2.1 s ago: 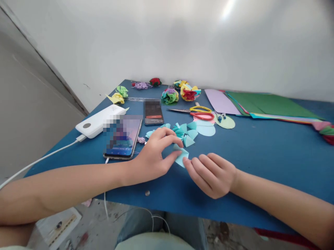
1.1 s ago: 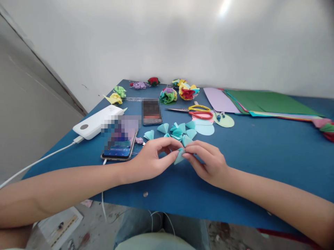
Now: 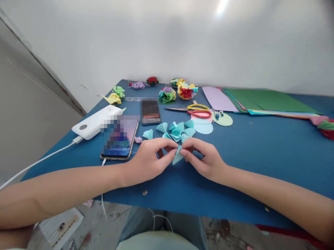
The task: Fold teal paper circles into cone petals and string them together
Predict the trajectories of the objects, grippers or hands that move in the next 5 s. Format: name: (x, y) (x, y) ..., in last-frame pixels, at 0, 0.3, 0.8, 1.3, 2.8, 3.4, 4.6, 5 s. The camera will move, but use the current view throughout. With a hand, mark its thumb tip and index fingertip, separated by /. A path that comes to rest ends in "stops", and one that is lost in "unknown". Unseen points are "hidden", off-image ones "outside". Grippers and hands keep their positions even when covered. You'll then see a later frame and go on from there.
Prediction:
left hand: (176, 151)/(181, 150) (176, 153)/(183, 151) (177, 155)/(178, 157) (179, 158)/(173, 168) (176, 154)/(181, 149) (177, 156)/(175, 156) (173, 147)/(170, 155) (176, 155)/(180, 156)
right hand: (183, 153)/(182, 152) (183, 153)/(182, 153) (183, 151)/(184, 152) (184, 155)/(188, 161) (183, 153)/(194, 167) (182, 155)/(189, 165) (192, 158)/(183, 156) (182, 155)/(181, 149)

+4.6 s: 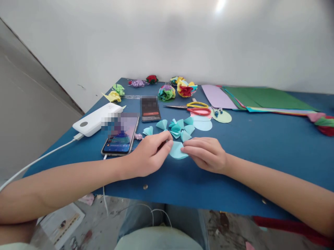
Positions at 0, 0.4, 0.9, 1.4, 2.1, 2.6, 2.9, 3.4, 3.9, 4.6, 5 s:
teal paper folded into a cone petal: (178, 151) (178, 151) (178, 149) (176, 152) (182, 164) (183, 165) (183, 165) (181, 164) (183, 164) stops
left hand: (172, 142)/(170, 150) (176, 150)/(179, 151) (178, 147)/(181, 145) (176, 147)/(175, 154) (175, 156)/(169, 159) (168, 171)/(168, 168) (170, 171)/(169, 168) (172, 176)/(179, 166) (173, 174)/(184, 167) (173, 209)/(189, 169) (178, 200)/(188, 171)
right hand: (191, 153)/(183, 150) (182, 150)/(181, 144) (183, 147)/(183, 146) (180, 153)/(183, 152) (181, 157)/(191, 162) (181, 157)/(189, 161) (181, 154)/(187, 158) (185, 163)/(191, 161) (200, 174)/(204, 171) (192, 162)/(193, 159) (202, 181)/(204, 179)

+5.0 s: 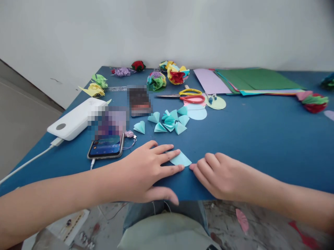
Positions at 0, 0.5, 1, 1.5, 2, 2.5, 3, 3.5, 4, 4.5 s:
teal paper folded into a cone petal: (181, 160) (182, 159) (175, 155) (175, 163) (170, 164) (178, 154) (177, 158) stops
left hand: (177, 199)/(185, 166) (175, 167)/(180, 160) (173, 152)/(178, 144) (177, 156)/(181, 154) (175, 147)/(178, 142) (169, 145)/(175, 139) (174, 154)/(179, 153) (176, 156)/(181, 152) (175, 158)/(170, 165) (175, 158)/(169, 167)
right hand: (199, 173)/(201, 170) (189, 184)/(192, 159) (188, 161)/(182, 153) (187, 166)/(177, 157) (186, 173)/(178, 171) (189, 163)/(188, 162) (183, 156)/(185, 149) (183, 157)/(184, 155) stops

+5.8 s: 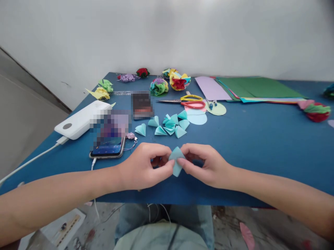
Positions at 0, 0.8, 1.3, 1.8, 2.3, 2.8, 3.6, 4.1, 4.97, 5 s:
left hand: (174, 162)/(163, 169) (177, 156)/(170, 170) (177, 159)/(176, 169) (177, 154)/(175, 165) (179, 156)/(179, 163) (179, 159)/(180, 168) (178, 164)/(176, 175) (178, 159)/(176, 175) (177, 163)/(173, 172) (177, 164)/(174, 173)
right hand: (181, 161)/(180, 163) (181, 160)/(181, 166) (181, 168)/(182, 177) (178, 170)/(184, 178) (187, 170)/(185, 180) (188, 165)/(183, 163) (183, 159)/(182, 158) (182, 161)/(187, 169) (179, 162)/(182, 168) (179, 163)/(182, 169)

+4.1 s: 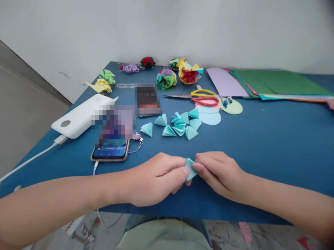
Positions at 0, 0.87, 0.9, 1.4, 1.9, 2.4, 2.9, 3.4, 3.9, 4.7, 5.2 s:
teal paper folded into a cone petal: (190, 169) (189, 163) (190, 164) (192, 165) (181, 162) (175, 151) (178, 151) (174, 126) stops
teal paper circle: (210, 117) (210, 117) (210, 117) (210, 117) (210, 117) (210, 117) (210, 117) (210, 117) (209, 121) (162, 164) (143, 163)
left hand: (194, 170)/(191, 187) (191, 172)/(186, 182) (191, 173)/(186, 183) (190, 177)/(175, 178) (180, 171)/(167, 175) (185, 163)/(176, 171) (179, 149)/(172, 165) (176, 150)/(165, 161) (182, 171)/(164, 175) (192, 218)/(177, 216) (187, 213)/(168, 213)
right hand: (196, 169)/(201, 178) (193, 170)/(195, 176) (192, 171)/(195, 177) (196, 173)/(205, 183) (185, 153)/(196, 164) (183, 150)/(184, 157) (182, 156)/(196, 163) (189, 148)/(188, 147) (217, 136)/(213, 123) (193, 189)/(171, 172) (140, 148)/(127, 138)

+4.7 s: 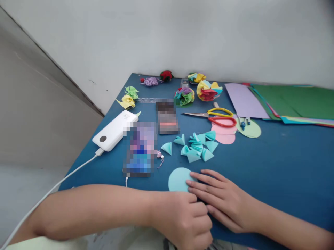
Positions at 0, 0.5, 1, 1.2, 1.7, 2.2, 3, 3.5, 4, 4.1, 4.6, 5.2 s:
teal paper circle: (181, 181) (168, 182) (168, 182) (168, 182) (185, 188) (194, 187) (195, 182) (194, 174) (192, 174) (192, 174) (191, 175) (195, 176)
left hand: (210, 237)/(197, 232) (206, 232)/(189, 228) (205, 228)/(189, 224) (205, 229)/(186, 227) (203, 246)/(185, 237) (189, 199)/(197, 186) (190, 193)/(186, 190) (189, 186)/(192, 181) (189, 196)/(193, 188) (189, 194)/(193, 187) (190, 204)/(196, 191) (191, 199)/(195, 186)
right hand: (209, 209)/(191, 191) (164, 167)/(153, 156) (165, 169)/(153, 161) (185, 177)/(172, 169) (195, 206)/(185, 178) (202, 197)/(194, 174) (211, 199)/(204, 192) (211, 191)/(197, 183) (205, 187)/(195, 179) (205, 188)/(195, 180) (203, 194)/(195, 186) (206, 193)/(212, 190)

